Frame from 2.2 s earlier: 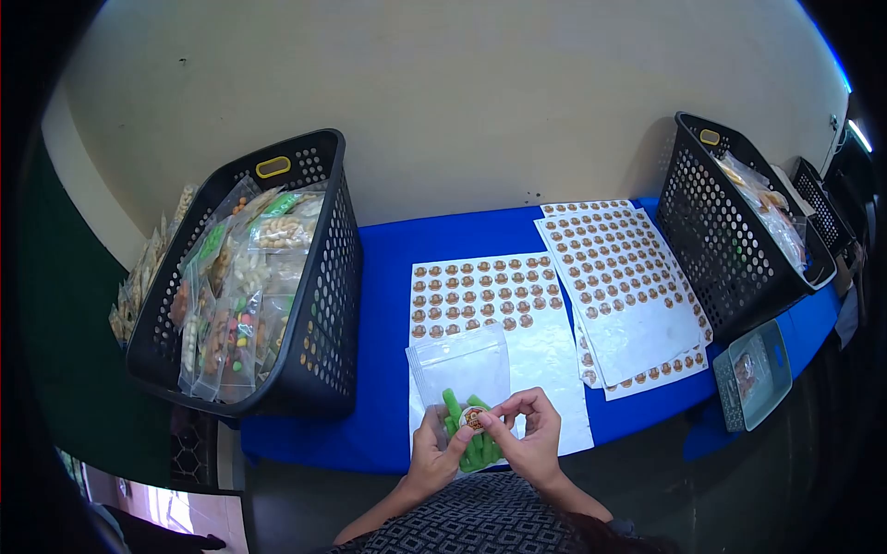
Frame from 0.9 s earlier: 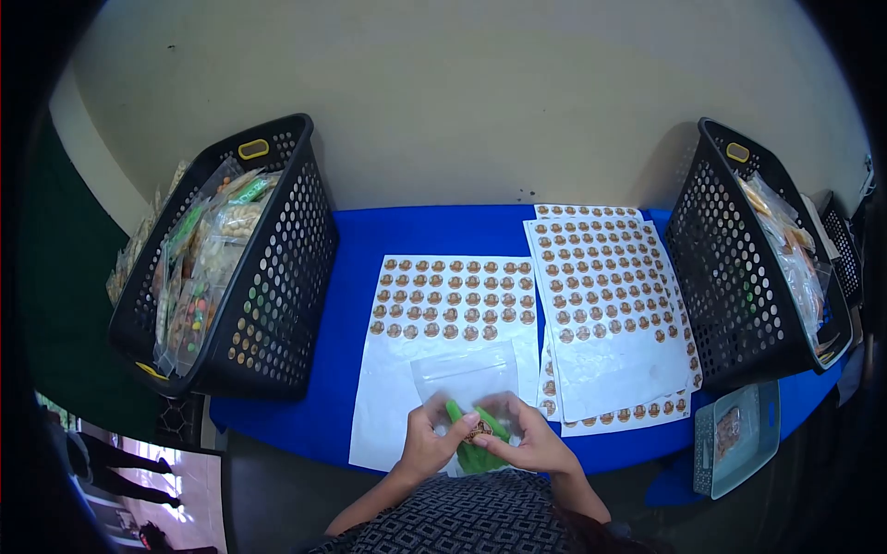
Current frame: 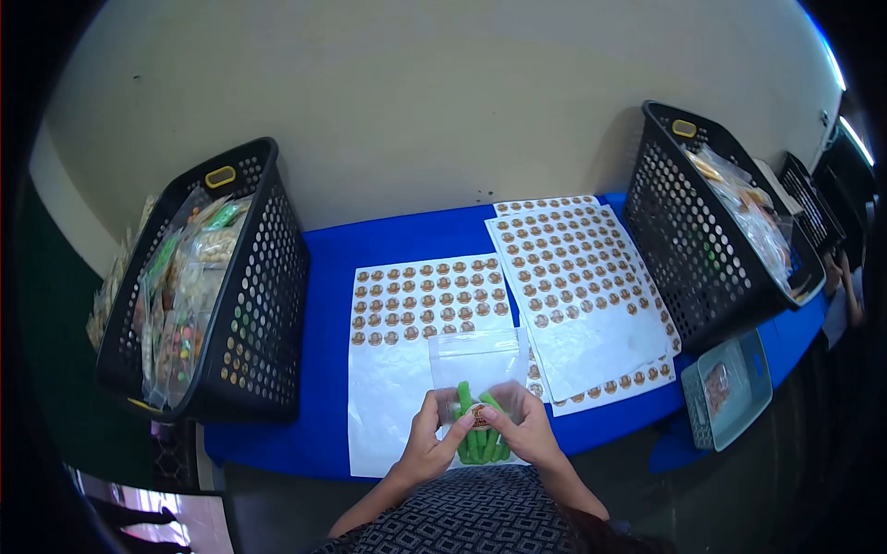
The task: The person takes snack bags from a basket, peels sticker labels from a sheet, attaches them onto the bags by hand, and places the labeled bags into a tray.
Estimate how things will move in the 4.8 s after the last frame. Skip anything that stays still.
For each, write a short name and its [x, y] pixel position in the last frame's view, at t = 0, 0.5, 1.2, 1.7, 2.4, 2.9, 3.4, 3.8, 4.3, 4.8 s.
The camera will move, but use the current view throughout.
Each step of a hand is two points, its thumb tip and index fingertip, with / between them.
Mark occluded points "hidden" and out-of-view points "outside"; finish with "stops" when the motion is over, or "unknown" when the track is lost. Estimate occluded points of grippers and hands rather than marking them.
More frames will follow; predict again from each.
clear bag of green stick snacks: [480, 402] [464, 453] [489, 464] [479, 491] [564, 518] [556, 510] [515, 490] [482, 514] [477, 483] [453, 470]
round brown sticker label: [481, 414] [454, 472] hidden hidden hidden hidden hidden hidden [472, 494] [452, 481]
left hand: [471, 419]/[462, 397] [450, 415]/[450, 423] [456, 469]/[457, 412] [489, 477]/[494, 473] [564, 500]/[563, 494] [542, 500]/[541, 487] [529, 523]/[510, 479] [476, 498]/[476, 499] [470, 492]/[464, 472] [447, 482]/[434, 459]
right hand: [481, 411]/[482, 400] [453, 482]/[466, 445] [497, 470]/[490, 449] [502, 477]/[514, 457] [579, 501]/[579, 492] [577, 490]/[581, 488] [504, 523]/[504, 507] [490, 507]/[502, 491] [529, 463]/[521, 455] [458, 478]/[465, 463]

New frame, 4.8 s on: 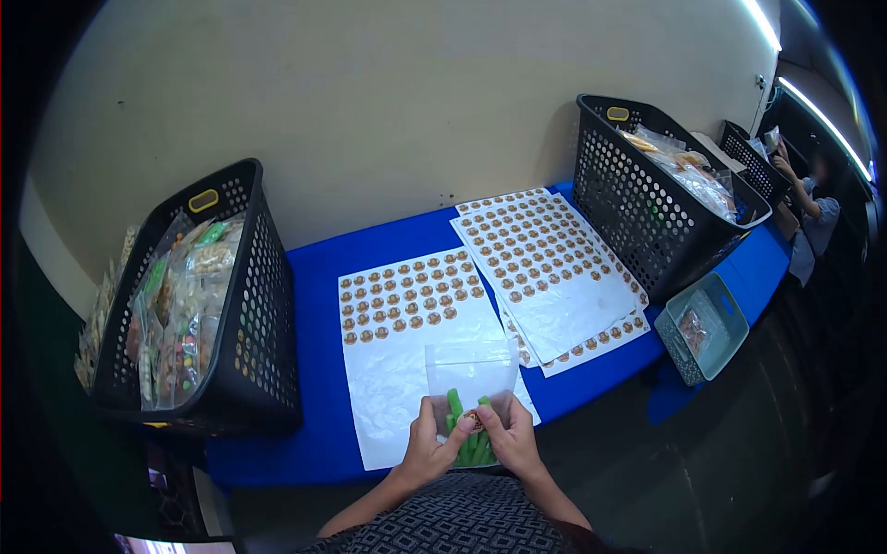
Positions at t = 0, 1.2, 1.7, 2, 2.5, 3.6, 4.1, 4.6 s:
clear bag of green stick snacks: [471, 409] [555, 363] [607, 393] [617, 362] [625, 344] [726, 338] [693, 340] [693, 340]
round brown sticker label: [473, 420] hidden hidden hidden hidden [729, 339] hidden hidden
left hand: [469, 418]/[451, 405] [593, 390]/[553, 342] [615, 361]/[605, 354] [633, 351]/[621, 350] [675, 358]/[635, 333] [663, 351]/[658, 334] [508, 384]/[489, 372] [380, 430]/[367, 422]
right hand: [478, 412]/[479, 403] [594, 354]/[563, 342] [623, 356]/[617, 355] [644, 347]/[636, 335] [676, 344]/[657, 331] [732, 349]/[737, 348] [668, 313]/[678, 299] [471, 319]/[468, 304]

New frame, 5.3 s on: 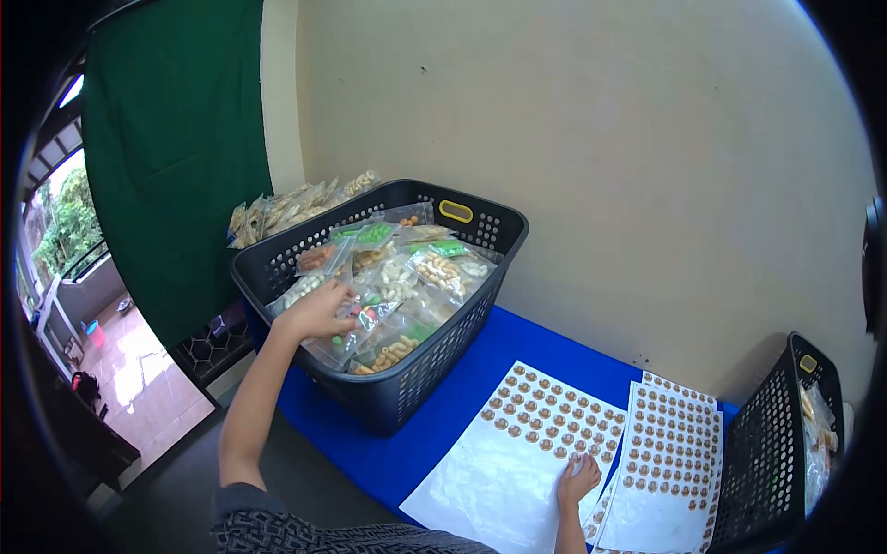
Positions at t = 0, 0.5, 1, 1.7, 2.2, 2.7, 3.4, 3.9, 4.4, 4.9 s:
clear bag of brown square snacks: hidden [323, 313] [510, 500] [508, 470] [505, 463] [506, 469] [522, 458] [531, 486] [539, 506] [581, 541]
round brown sticker label: hidden hidden hidden [603, 450] [586, 453] [581, 452] [545, 458] [555, 495] [567, 521] [615, 546]
left hand: [354, 325]/[350, 295] [324, 331]/[318, 318] [451, 489]/[448, 476] [514, 494]/[509, 467] [504, 464]/[498, 451] [504, 473]/[499, 455] [520, 488]/[514, 453] [521, 504]/[520, 479] [532, 532]/[534, 507] [577, 548]/[572, 532]
right hand: [573, 463]/[584, 456] [571, 467]/[580, 463] [578, 473]/[570, 470] [522, 501]/[509, 488] [578, 455]/[585, 455] [577, 456]/[580, 456] [529, 476]/[544, 468] [539, 503]/[559, 494] [549, 521]/[578, 508] [591, 546]/[582, 544]

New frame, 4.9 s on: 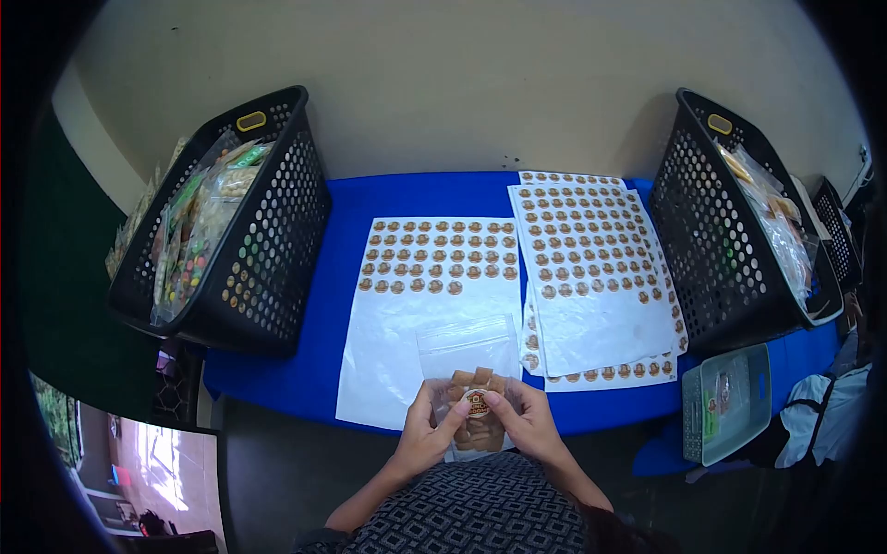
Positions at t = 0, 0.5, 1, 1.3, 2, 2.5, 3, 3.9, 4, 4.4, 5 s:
clear bag of brown square snacks: [473, 392] [561, 422] [583, 433] [578, 429] [531, 427] [503, 443] [520, 455] outside outside outside outside
round brown sticker label: [475, 402] [596, 435] [627, 445] [618, 446] hidden hidden hidden hidden hidden hidden hidden
left hand: [465, 404]/[459, 383] [560, 433]/[545, 408] [578, 433]/[570, 420] [570, 428]/[565, 413] [529, 418]/[521, 413] [511, 425]/[512, 415] [510, 442]/[513, 440] outside outside outside outside/[698, 534]
right hand: [485, 397]/[483, 394] [573, 424]/[564, 411] [593, 436]/[583, 425] [585, 427]/[577, 420] [546, 421]/[535, 412] [517, 432]/[512, 426] [536, 467]/[533, 458] outside outside outside outside

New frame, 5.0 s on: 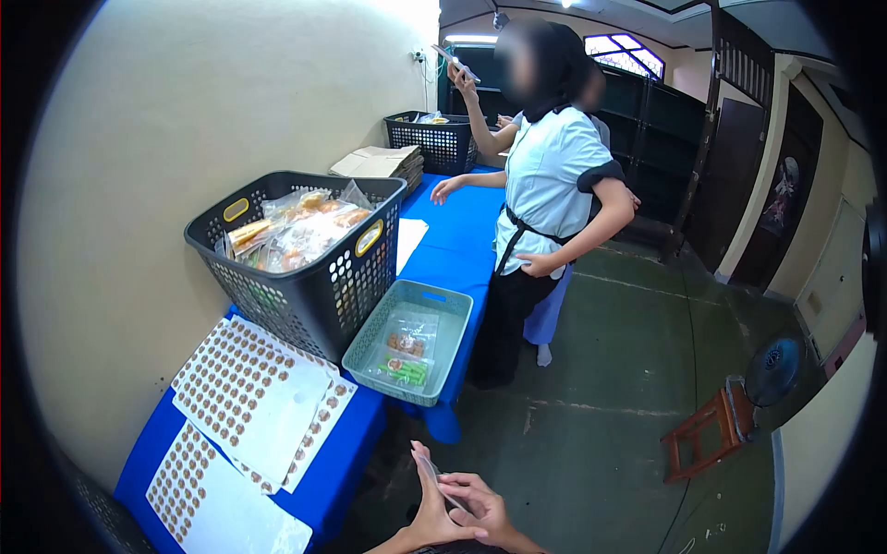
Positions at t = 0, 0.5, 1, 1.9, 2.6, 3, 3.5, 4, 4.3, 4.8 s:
clear bag of brown square snacks: [446, 488] [413, 454] [391, 420] [400, 395] [417, 359] [407, 342] [398, 372] [417, 320] [404, 345] [409, 348]
round brown sticker label: hidden [409, 457] [380, 419] [396, 382] [416, 344] [405, 333] [400, 361] [420, 313] [399, 344] hidden
left hand: [486, 531]/[414, 455] [404, 438]/[402, 439] [376, 416]/[378, 416] [381, 363]/[388, 371] [415, 348]/[414, 355] [410, 355]/[381, 355] [392, 360]/[394, 362] [366, 403]/[373, 410] [355, 438]/[360, 441] outside
right hand: [451, 510]/[437, 488] [415, 436]/[418, 423] [393, 410]/[391, 398] [398, 374]/[396, 371] [426, 337]/[417, 337] [422, 345]/[412, 327] [402, 354]/[390, 350] [417, 323]/[419, 309] [400, 376]/[399, 345] [324, 435]/[321, 410]

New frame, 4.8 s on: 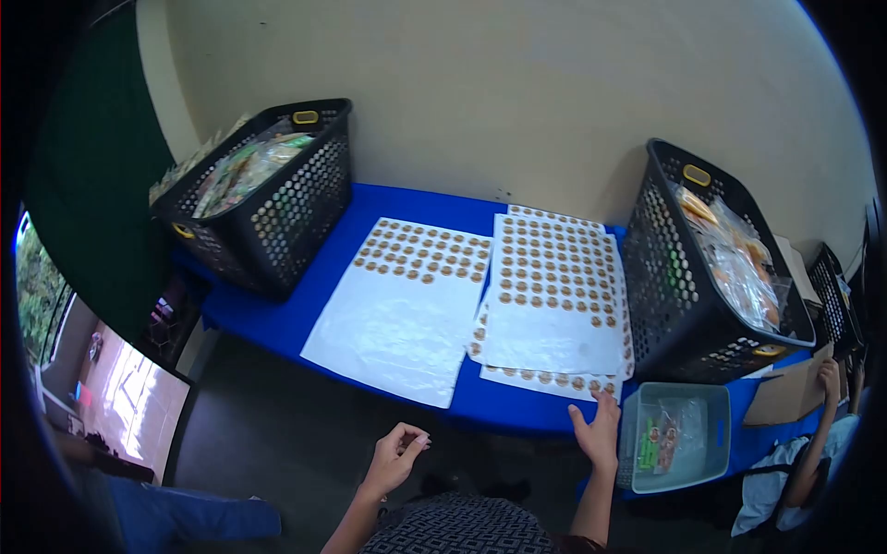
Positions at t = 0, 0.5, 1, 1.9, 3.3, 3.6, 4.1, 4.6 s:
clear bag of multicolored round candies: [236, 191] [236, 191] [236, 191] [215, 200] [362, 286] [376, 297] [384, 281] [378, 282]
round brown sticker label: [427, 278] [427, 278] [429, 278] [412, 290] [383, 280] [356, 274] [362, 263] [358, 263]
left hand: [423, 437]/[424, 438] [337, 434]/[339, 434] [283, 348]/[285, 348] [197, 183]/[202, 171] [313, 287]/[325, 267] [334, 295]/[341, 280] [342, 277]/[346, 263] [340, 287]/[342, 270]
right hand: [573, 411]/[597, 395] [442, 364]/[458, 345] [431, 276]/[437, 273] [411, 284]/[414, 284] [382, 278]/[388, 277] [352, 273]/[358, 272] [361, 262]/[372, 264] [355, 264]/[360, 264]

